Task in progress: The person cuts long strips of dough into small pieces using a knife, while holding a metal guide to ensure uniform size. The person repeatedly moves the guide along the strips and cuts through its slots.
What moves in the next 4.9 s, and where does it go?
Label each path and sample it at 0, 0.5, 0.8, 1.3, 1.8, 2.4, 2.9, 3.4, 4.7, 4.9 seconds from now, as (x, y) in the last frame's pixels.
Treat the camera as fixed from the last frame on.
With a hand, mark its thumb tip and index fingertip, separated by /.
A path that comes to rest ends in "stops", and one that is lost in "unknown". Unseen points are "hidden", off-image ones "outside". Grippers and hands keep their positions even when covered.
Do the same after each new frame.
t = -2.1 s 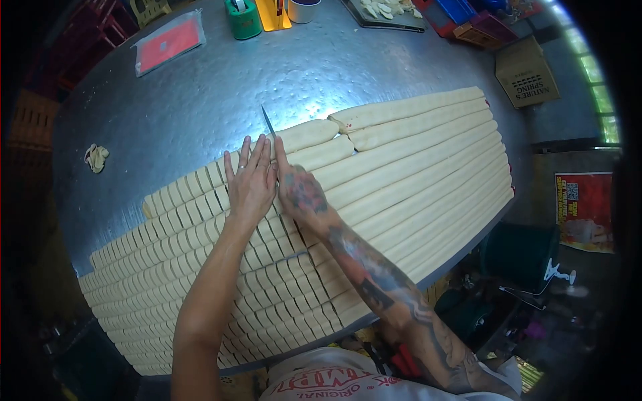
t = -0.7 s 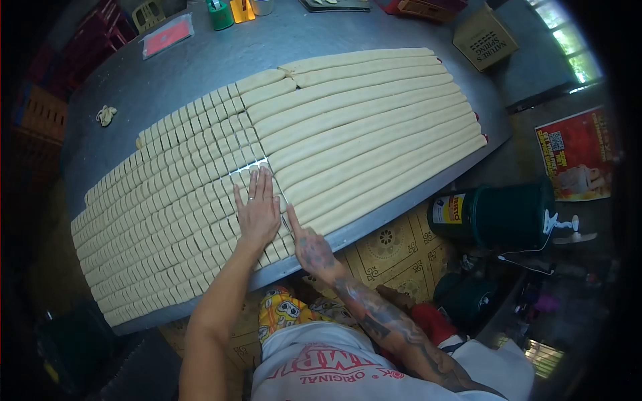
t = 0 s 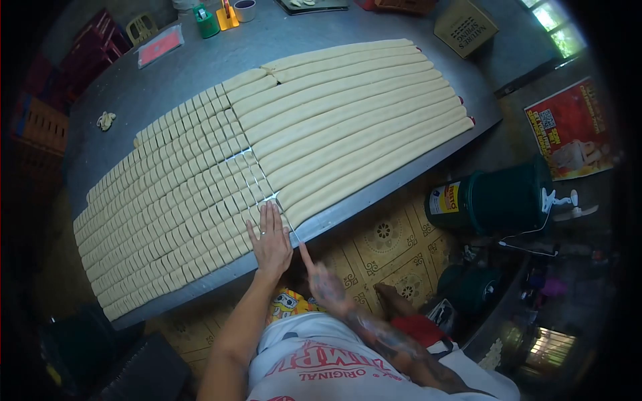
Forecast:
kitchen knife: (293, 232) (332, 220) (331, 222) (270, 122) (229, 75) (221, 66) (241, 108) (263, 152) (305, 197) (266, 116)
left hand: (285, 229)/(273, 205) (296, 224)/(285, 197) (294, 221)/(287, 197) (255, 164)/(249, 147) (225, 96)/(217, 83) (226, 94)/(224, 83) (231, 109)/(226, 93) (243, 133)/(233, 113) (279, 208)/(268, 184) (247, 142)/(238, 125)
right hand: (309, 283)/(308, 261) (343, 261)/(346, 232) (342, 258)/(343, 231) (281, 159)/(283, 132) (241, 112)/(240, 81) (228, 97)/(230, 72) (252, 141)/(249, 111) (281, 193)/(273, 158) (324, 244)/(322, 207) (284, 163)/(281, 126)

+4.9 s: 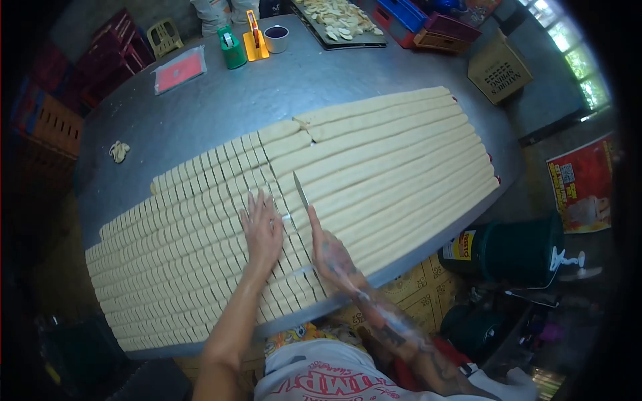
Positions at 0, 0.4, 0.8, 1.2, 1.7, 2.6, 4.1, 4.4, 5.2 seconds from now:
kitchen knife: (302, 192) (266, 128) (264, 123) (270, 141) (287, 183) (323, 265) hidden hidden (347, 256)
left hand: (279, 217)/(269, 195) (261, 150)/(252, 132) (264, 147)/(260, 131) (263, 147)/(259, 131) (283, 195)/(277, 171) (322, 283)/(314, 260) (328, 284)/(320, 266) (337, 297)/(329, 280) (241, 191)/(241, 181)
right hand: (318, 246)/(318, 208) (281, 174)/(280, 138) (274, 167)/(276, 132) (281, 184)/(281, 151) (300, 227)/(298, 192) (333, 305)/(332, 278) unknown

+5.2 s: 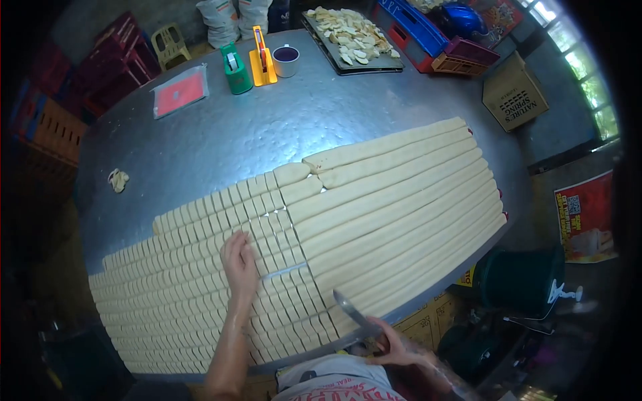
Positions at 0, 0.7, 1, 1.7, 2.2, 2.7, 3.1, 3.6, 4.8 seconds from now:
kitchen knife: (353, 312) (284, 167) (284, 170) (300, 216) (320, 267) (335, 306) (341, 318) (347, 293) (287, 158)
left hand: (248, 245)/(248, 233) (279, 193)/(268, 172) (281, 191)/(276, 170) (279, 197)/(273, 176) (299, 244)/(292, 219) (322, 294)/(314, 272) (339, 335)/(332, 316) (323, 303)/(312, 282) (289, 189)/(285, 171)
right hand: (366, 358)/(367, 316) (297, 217)/(296, 179) (297, 219)/(296, 183) (313, 260)/(309, 224) (332, 305)/(330, 275) (347, 341)/(345, 318) (348, 350)/(352, 329) (359, 333)/(362, 310) (297, 208)/(299, 173)

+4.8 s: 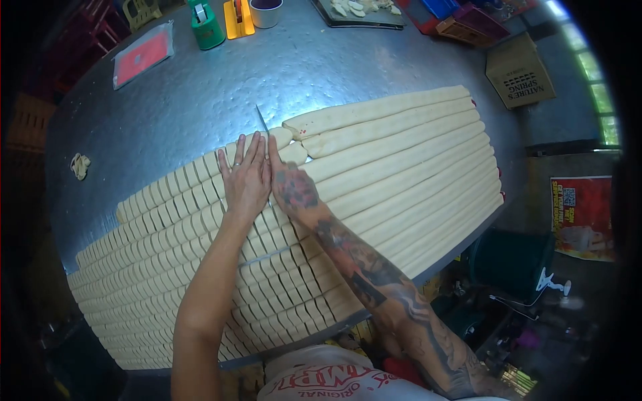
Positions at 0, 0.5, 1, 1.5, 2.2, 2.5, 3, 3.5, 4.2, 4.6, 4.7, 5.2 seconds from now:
kitchen knife: (264, 122) (295, 201) (324, 271) (336, 301) (337, 240) (288, 134) (271, 112) (300, 183) (330, 257) (345, 296) (344, 295) (365, 329)
left hand: (267, 161)/(261, 137) (293, 223)/(286, 195) (319, 286)/(313, 262) (335, 316)/(330, 297) (309, 265)/(297, 239) (276, 162)/(264, 135) (278, 156)/(275, 128) (279, 166)/(271, 140) (328, 272)/(319, 246) (335, 292)/(327, 270) (341, 309)/(334, 288) (343, 315)/(335, 295)
right hand: (276, 183)/(279, 141) (309, 249)/(308, 212) (335, 307)/(334, 280) (345, 328)/(346, 312) (350, 289)/(354, 256) (308, 201)/(306, 157) (284, 170)/(282, 133) (313, 236)/(313, 196) (341, 296)/(341, 266) (353, 329)/(355, 306) (352, 327)/(354, 305) (372, 355)/(377, 332)

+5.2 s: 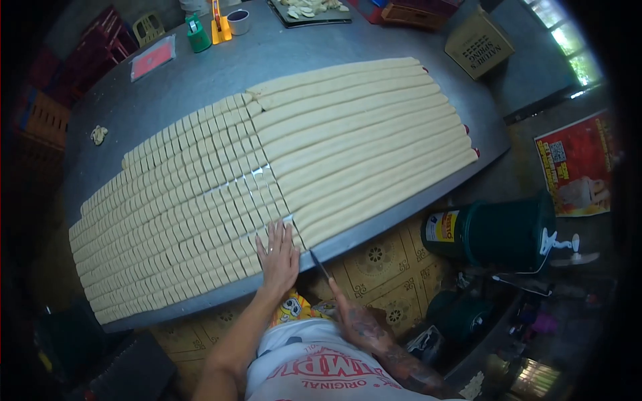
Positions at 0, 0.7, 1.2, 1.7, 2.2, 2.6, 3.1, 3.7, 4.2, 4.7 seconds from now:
kitchen knife: (320, 267) (247, 83) (242, 75) (260, 119) (283, 171) (293, 195) (308, 229) (292, 143) (258, 83) (251, 75)
left hand: (294, 247)/(284, 222) (247, 109)/(241, 95) (247, 109)/(244, 95) (249, 120)/(244, 103) (262, 151)/(256, 130) (283, 193)/(276, 169) (305, 241)/(297, 217) (266, 161)/(258, 142) (255, 102)/(247, 89) (256, 106)/(251, 93)
right hand: (332, 302)/(334, 272) (256, 121)/(258, 91) (248, 110)/(252, 84) (273, 159)/(271, 129) (298, 212)/(294, 179) (308, 237)/(304, 203) (322, 271)/(319, 240) (305, 188)/(306, 156) (270, 121)/(269, 92) (258, 113)/(261, 85)

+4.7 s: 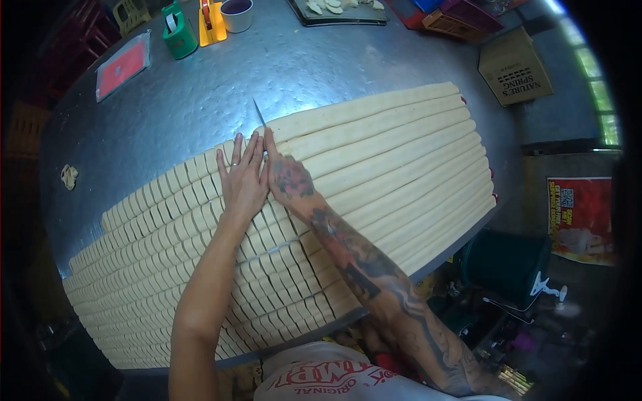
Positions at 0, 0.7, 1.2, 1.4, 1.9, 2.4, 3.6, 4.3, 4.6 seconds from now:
kitchen knife: (260, 114) (301, 216) (322, 263) (335, 292) (341, 309) (331, 212) (289, 157) (330, 254) (333, 263)
left hand: (267, 162)/(259, 138) (296, 226)/(287, 197) (320, 283)/(313, 259) (321, 284)/(313, 261) (336, 311)/(329, 293) (297, 231)/(285, 204) (276, 156)/(269, 131) (307, 229)/(301, 202) (331, 279)/(325, 255)
right hand: (271, 174)/(274, 132) (316, 263)/(316, 228) (334, 300)/(336, 273) (344, 321)/(343, 301) (355, 346)/(355, 327) (341, 270)/(349, 232) (305, 210)/(303, 169) (344, 293)/(341, 263) (344, 300)/(346, 274)

